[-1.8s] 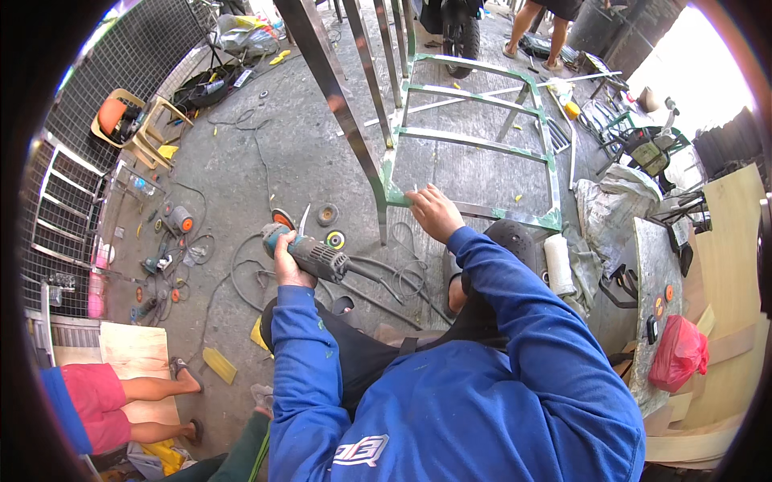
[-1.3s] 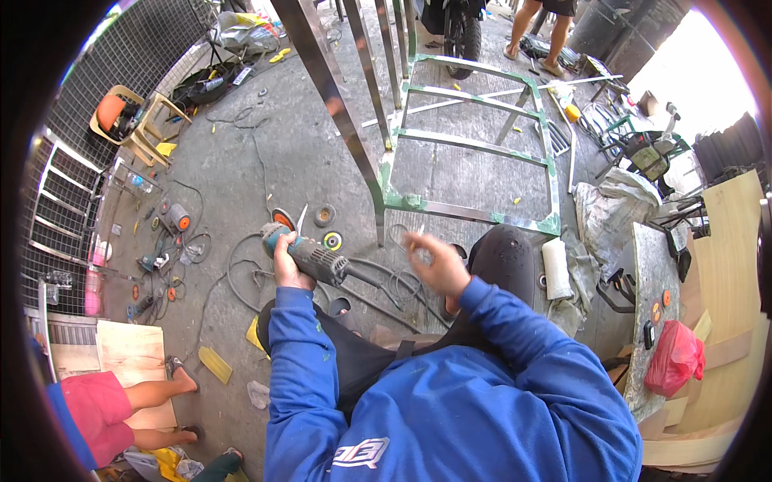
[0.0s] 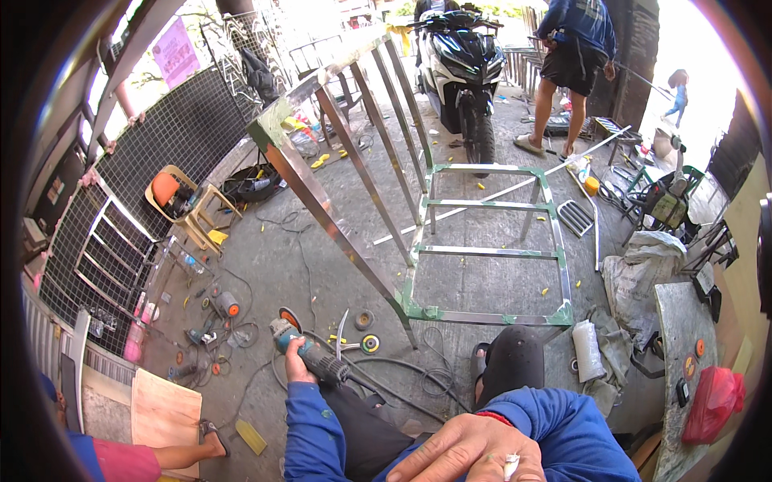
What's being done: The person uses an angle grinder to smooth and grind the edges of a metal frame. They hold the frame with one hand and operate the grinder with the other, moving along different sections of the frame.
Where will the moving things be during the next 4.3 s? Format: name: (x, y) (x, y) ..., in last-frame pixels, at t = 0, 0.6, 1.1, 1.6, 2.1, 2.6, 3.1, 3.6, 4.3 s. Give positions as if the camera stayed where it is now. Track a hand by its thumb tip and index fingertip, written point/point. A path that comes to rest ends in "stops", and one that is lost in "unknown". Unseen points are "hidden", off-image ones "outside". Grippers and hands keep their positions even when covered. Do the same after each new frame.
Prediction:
cigarette: (510, 466) (527, 465) (450, 251) (420, 380) (416, 379) (421, 368) (427, 354) (357, 328) hidden
left hand: (300, 338)/(301, 339) (298, 336)/(301, 338) (294, 337)/(297, 339) (291, 338)/(299, 341) (285, 337)/(294, 335) (290, 337)/(302, 331) (288, 330)/(305, 324) (286, 343)/(303, 333) (289, 336)/(302, 329)
right hand: outside outside/(526, 471) (440, 273)/(426, 260) (424, 396)/(411, 388) (414, 391)/(412, 388) (418, 390)/(413, 386) (422, 362)/(421, 365) (353, 373)/(349, 353) (174, 452)/(159, 430)

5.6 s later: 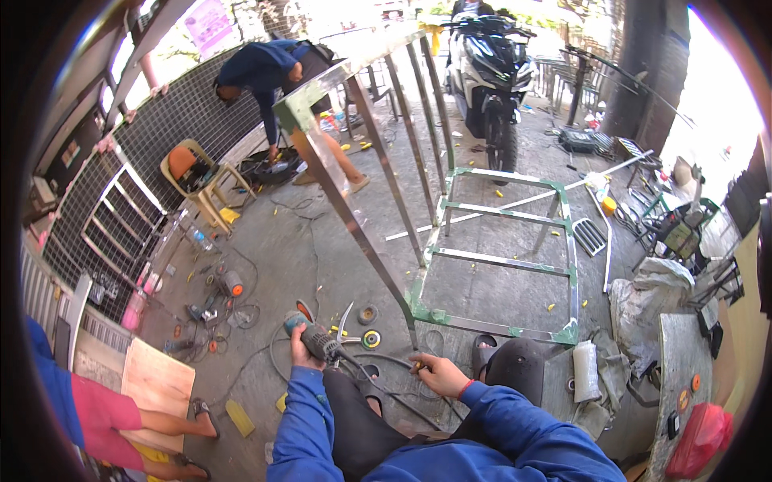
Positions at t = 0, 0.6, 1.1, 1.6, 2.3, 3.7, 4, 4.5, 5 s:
teal angle grinder with orange disc: (310, 336) (307, 334) (305, 332) (306, 332) (314, 333) (302, 331) (313, 333) (330, 339) (357, 361)
cigarette: (414, 366) (416, 366) (413, 379) (407, 382) (530, 438) hidden hidden hidden hidden
left hand: (301, 325)/(313, 324) (298, 324)/(311, 322) (296, 325)/(309, 323) (297, 324)/(311, 322) (305, 324)/(319, 322) (291, 318)/(306, 316) (302, 319)/(316, 321) (332, 345)/(341, 331) (382, 388)/(371, 357)
right hand: (422, 372)/(412, 360) (418, 377)/(411, 375) (413, 381)/(410, 377) (410, 382)/(404, 379) outside/(547, 440) (642, 305)/(649, 291) (592, 336)/(599, 329) (519, 335)/(526, 322) (376, 419)/(377, 393)

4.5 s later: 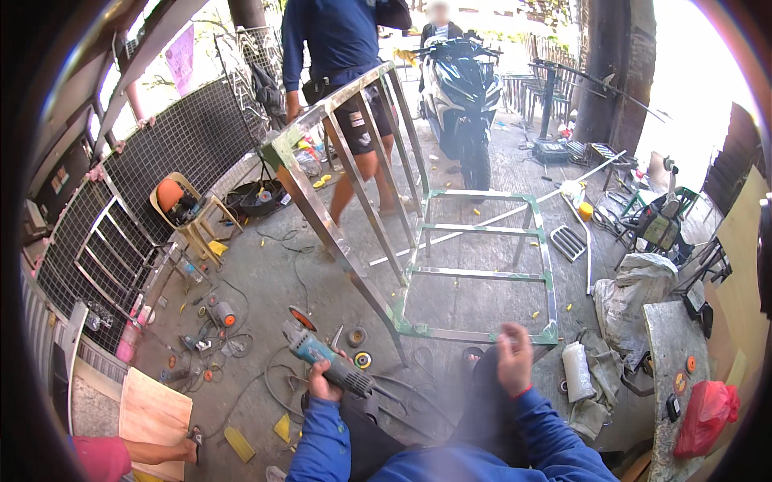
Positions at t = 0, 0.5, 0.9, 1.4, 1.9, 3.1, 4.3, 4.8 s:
teal angle grinder with orange disc: (321, 358) (346, 374) (382, 344) (429, 325) (440, 330) (445, 323) (457, 314) (469, 302)
left hand: (324, 364)/(331, 351) (371, 396)/(359, 368) (406, 381)/(407, 339) (448, 349)/(452, 333) (459, 359)/(460, 344) (362, 329)/(359, 244) (481, 340)/(481, 317) (489, 324)/(482, 306)
right hand: (499, 340)/(505, 327) (369, 429)/(369, 405) (409, 415)/(396, 405) (451, 385)/(427, 393) (447, 395)/(423, 392) (433, 391)/(435, 380) (439, 386)/(441, 367) (477, 364)/(445, 359)

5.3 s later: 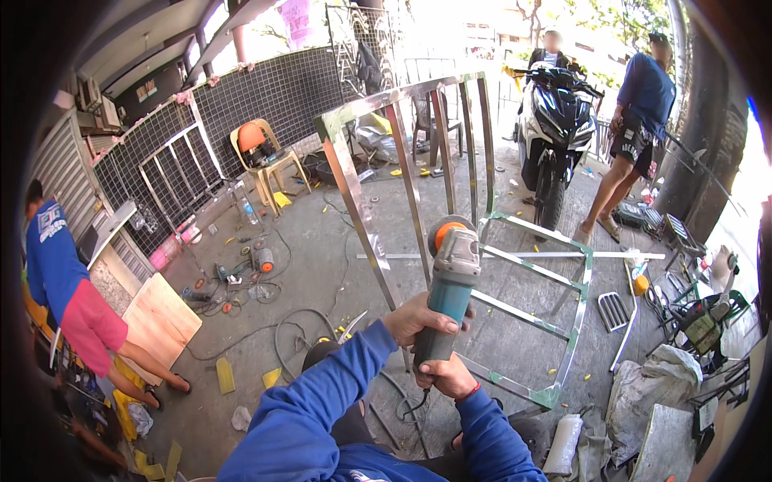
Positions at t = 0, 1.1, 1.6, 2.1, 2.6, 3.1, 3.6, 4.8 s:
teal angle grinder with orange disc: (448, 296) (437, 160) (438, 155) (437, 150) (438, 150) (440, 156) (446, 269) (459, 302)
left hand: (455, 328)/(471, 306) (455, 164)/(455, 165) (455, 156)/(456, 159) (454, 148)/(458, 152) (454, 148)/(459, 152) (456, 150)/(458, 155) (459, 283)/(456, 282) (466, 329)/(469, 321)
right hand: (422, 366)/(415, 351) (470, 325)/(456, 313) (457, 335)/(456, 318) (455, 335)/(462, 313) (452, 335)/(459, 314) (458, 332)/(457, 314) (432, 351)/(456, 309) (425, 376)/(451, 342)

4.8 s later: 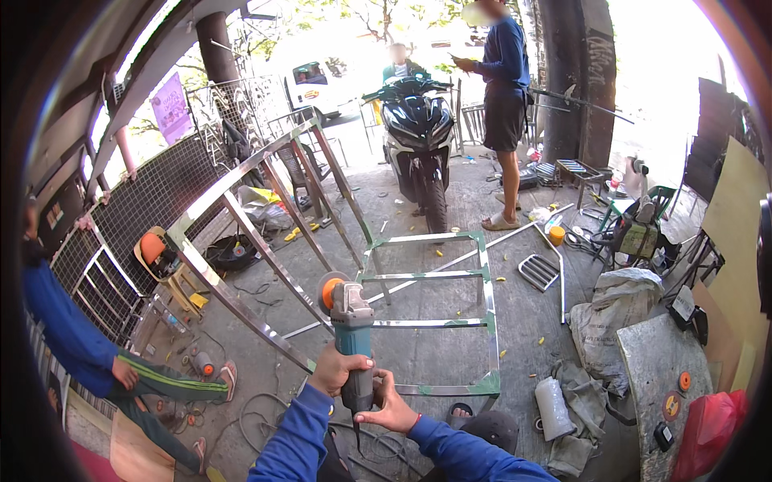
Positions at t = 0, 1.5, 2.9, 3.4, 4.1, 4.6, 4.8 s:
teal angle grinder with orange disc: (353, 340) (349, 337) (353, 340) (361, 334) (338, 334) (346, 333) (350, 333)
left hand: (367, 361)/(370, 353) (383, 356)/(349, 340) (371, 372)/(372, 349) (378, 361)/(378, 344) (355, 368)/(359, 340) (362, 365)/(366, 343) (363, 362)/(367, 345)
right hand: (355, 415)/(368, 377) (350, 396)/(356, 367) (352, 403)/(352, 380) (370, 401)/(351, 394) (345, 405)/(344, 400) (350, 404)/(353, 399) (353, 403)/(350, 397)

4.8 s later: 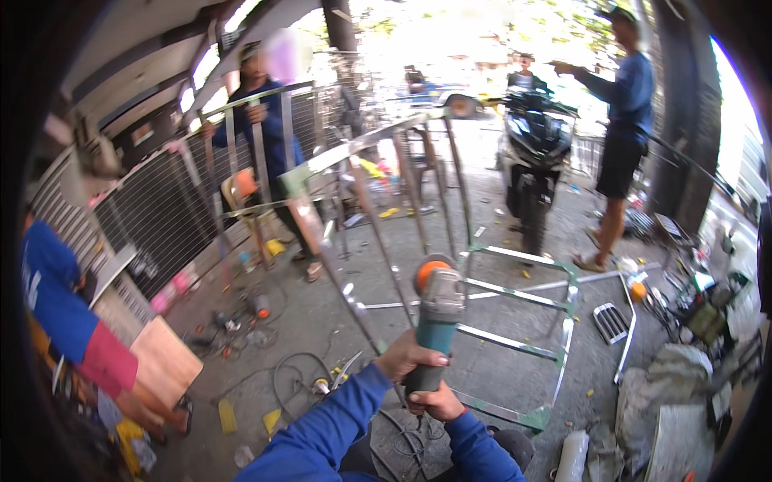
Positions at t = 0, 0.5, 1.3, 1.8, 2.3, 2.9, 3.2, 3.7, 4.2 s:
left hand: (442, 361)/(449, 345) (445, 357)/(448, 346) (438, 349)/(437, 343) (433, 347)/(432, 340) (433, 344)/(432, 341) (440, 340)/(439, 342) (443, 345)/(442, 342) (343, 402)/(331, 359) (274, 448)/(272, 447)
right hand: (410, 395)/(409, 388) (416, 393)/(407, 386) (415, 384)/(406, 395) (411, 381)/(405, 392) (411, 380)/(400, 389) (424, 377)/(401, 383) (418, 382)/(412, 389) (404, 385)/(400, 372) (408, 383)/(417, 380)

